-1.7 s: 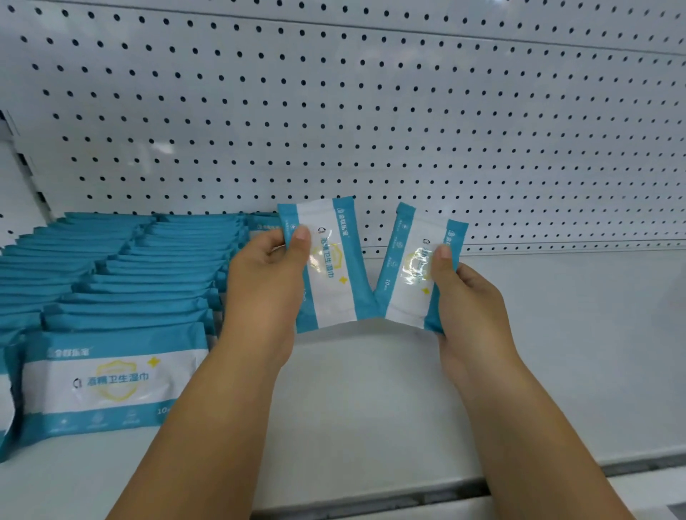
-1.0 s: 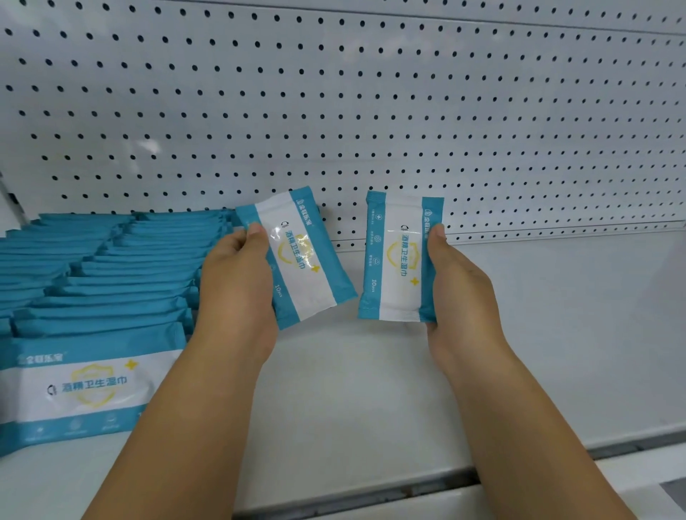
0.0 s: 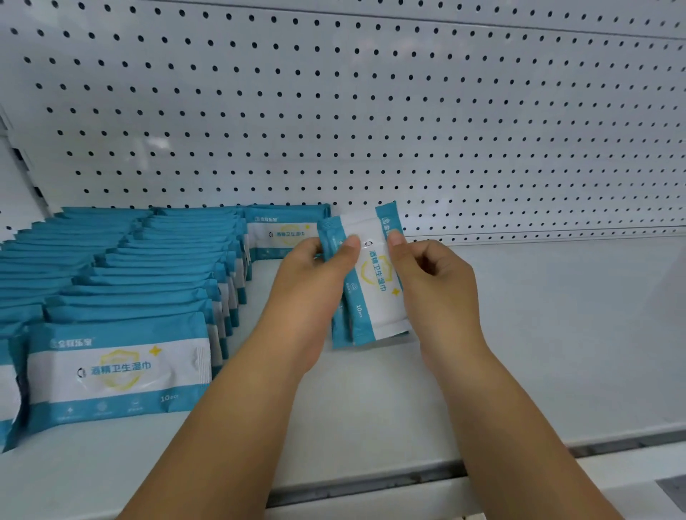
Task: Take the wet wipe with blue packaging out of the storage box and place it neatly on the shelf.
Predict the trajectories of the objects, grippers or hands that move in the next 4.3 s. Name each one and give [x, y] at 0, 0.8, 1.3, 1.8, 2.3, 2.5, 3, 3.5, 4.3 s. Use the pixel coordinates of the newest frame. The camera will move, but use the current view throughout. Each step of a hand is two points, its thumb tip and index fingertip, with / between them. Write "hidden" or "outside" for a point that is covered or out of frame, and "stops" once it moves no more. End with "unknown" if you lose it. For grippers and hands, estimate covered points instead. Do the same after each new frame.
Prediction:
blue wet wipe pack: [371, 273] [352, 248] [296, 241] [289, 239] [292, 233] stops
left hand: [353, 238]/[355, 239] [346, 303]/[308, 294] [328, 295]/[304, 297] [324, 279]/[301, 296] [367, 296]/[343, 277] [511, 314]/[462, 277] outside outside outside
right hand: [397, 232]/[394, 266] [382, 242]/[389, 242] [314, 233]/[321, 217] [305, 234]/[327, 215] [409, 291]/[416, 251] [579, 330]/[570, 274] outside outside outside

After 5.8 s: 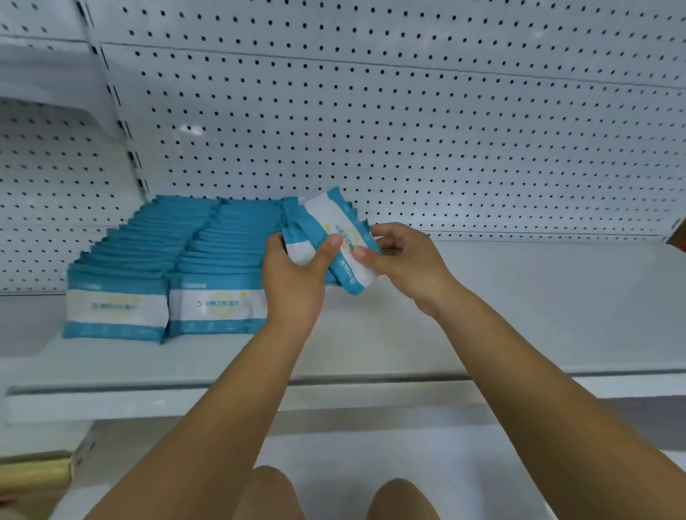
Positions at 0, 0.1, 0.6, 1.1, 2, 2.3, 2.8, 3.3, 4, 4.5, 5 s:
blue wet wipe pack: [338, 238] [333, 238] [401, 223] [402, 238] [345, 230] [337, 228] stops
blue wet wipe pack: [303, 249] [298, 251] [341, 249] [360, 271] [361, 258] [355, 258] [361, 247] [385, 259] [382, 228] [368, 244] [354, 236]
blue wet wipe pack: hidden hidden [318, 228] [334, 247] [345, 300] [344, 301] [343, 291] [347, 291] [330, 265] stops
left hand: [337, 236]/[311, 232] [335, 243]/[309, 238] [334, 252]/[315, 250] [339, 257]/[324, 258] [321, 252]/[305, 269] [317, 254]/[302, 265] [317, 247]/[306, 246] [348, 252]/[352, 260] [326, 253]/[320, 253] [322, 255]/[317, 254] [320, 256]/[313, 250]
right hand: [355, 250]/[363, 234] [353, 250]/[355, 238] [395, 235]/[402, 228] [411, 232]/[409, 232] [359, 244]/[366, 241] [364, 231]/[361, 238] [367, 246]/[372, 229] [358, 237]/[363, 234] [380, 230]/[387, 218] [361, 255]/[367, 227] [352, 242]/[374, 218]

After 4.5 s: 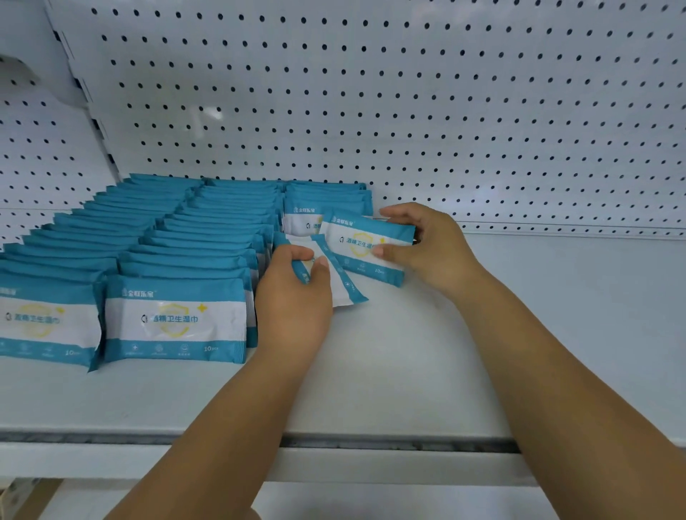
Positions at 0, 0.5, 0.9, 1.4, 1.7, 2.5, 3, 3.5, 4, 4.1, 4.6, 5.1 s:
blue wet wipe pack: [367, 244] [349, 228] [305, 210] [305, 210] [305, 210] [305, 210] hidden hidden hidden hidden hidden hidden
blue wet wipe pack: [327, 270] [322, 266] [326, 255] [336, 244] [354, 245] [348, 244] [338, 242] [328, 233] [320, 231] stops
left hand: [319, 252]/[313, 251] [317, 254]/[309, 245] [331, 265]/[308, 235] [339, 271]/[292, 224] [335, 266]/[325, 236] [333, 276]/[321, 250] [346, 283]/[315, 263] [349, 283]/[311, 261] [355, 283]/[317, 266] [362, 283]/[326, 265] [540, 341]/[514, 271] outside
right hand: [373, 252]/[382, 216] [363, 234]/[393, 204] [374, 225]/[384, 221] [361, 245]/[362, 232] [365, 230]/[364, 221] [355, 254]/[380, 251] [350, 260]/[372, 226] [340, 246]/[370, 220] [358, 252]/[381, 235] [374, 262]/[393, 243] [653, 358]/[658, 297] outside

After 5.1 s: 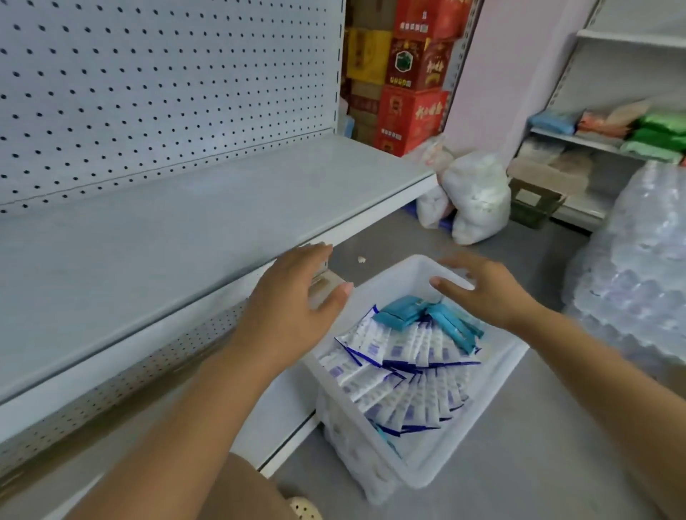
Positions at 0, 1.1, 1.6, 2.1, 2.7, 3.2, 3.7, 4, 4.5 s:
blue wet wipe pack: [453, 326] [446, 317] [451, 307] [319, 307] outside outside outside outside outside
blue wet wipe pack: hidden hidden hidden [272, 287] outside outside outside outside outside
left hand: [347, 284]/[330, 245] [367, 363]/[337, 334] [362, 339]/[335, 321] [302, 273]/[305, 278] outside outside outside outside outside
right hand: [433, 281]/[437, 264] [437, 332]/[451, 313] [456, 291]/[458, 299] [330, 275]/[318, 281] [87, 256]/[105, 240] [2, 243]/[24, 236] outside outside/[3, 197] outside

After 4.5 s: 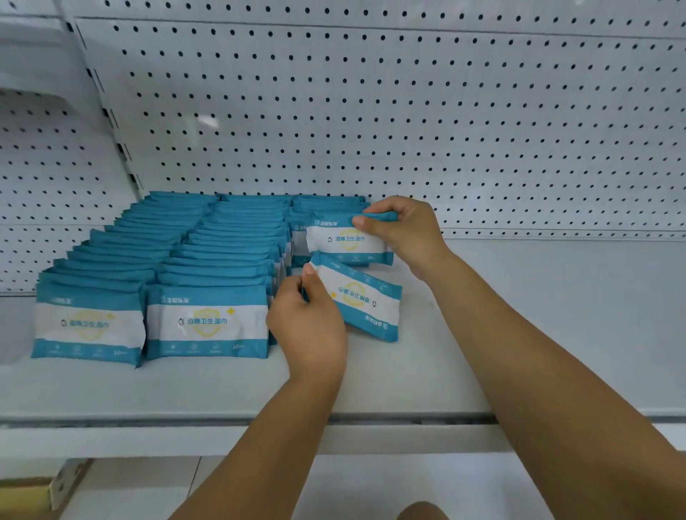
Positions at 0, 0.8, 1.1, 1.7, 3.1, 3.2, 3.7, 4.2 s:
blue wet wipe pack: [349, 238] [318, 243] [318, 243] [318, 243] hidden hidden hidden hidden
blue wet wipe pack: [356, 297] [363, 291] [371, 284] [361, 258] [330, 253] [322, 252] stops
left hand: [303, 262]/[323, 291] [313, 257]/[332, 276] [323, 255]/[327, 266] [326, 268]/[327, 267] [365, 293]/[331, 280] [366, 292]/[331, 280] [491, 324]/[463, 285] outside
right hand: [355, 222]/[366, 216] [357, 240]/[355, 241] [359, 250]/[358, 251] [386, 236]/[378, 235] [362, 252]/[379, 251] [370, 249]/[383, 249] [561, 302]/[561, 271] outside

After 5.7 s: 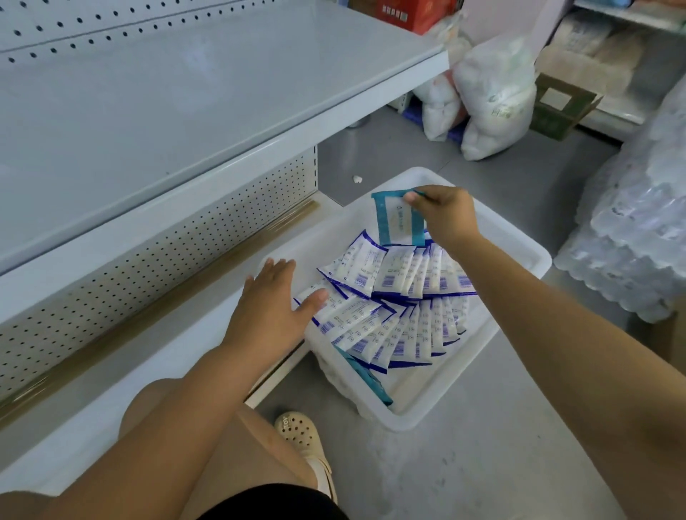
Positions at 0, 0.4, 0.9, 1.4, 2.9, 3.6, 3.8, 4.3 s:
blue wet wipe pack: [400, 218] [324, 229] outside hidden hidden hidden hidden hidden
blue wet wipe pack: hidden hidden [65, 292] outside outside outside outside outside
left hand: [325, 289]/[293, 256] [307, 231]/[273, 209] outside outside outside outside outside outside
right hand: [407, 190]/[404, 195] [349, 181]/[337, 180] [57, 169]/[83, 175] outside outside outside outside outside

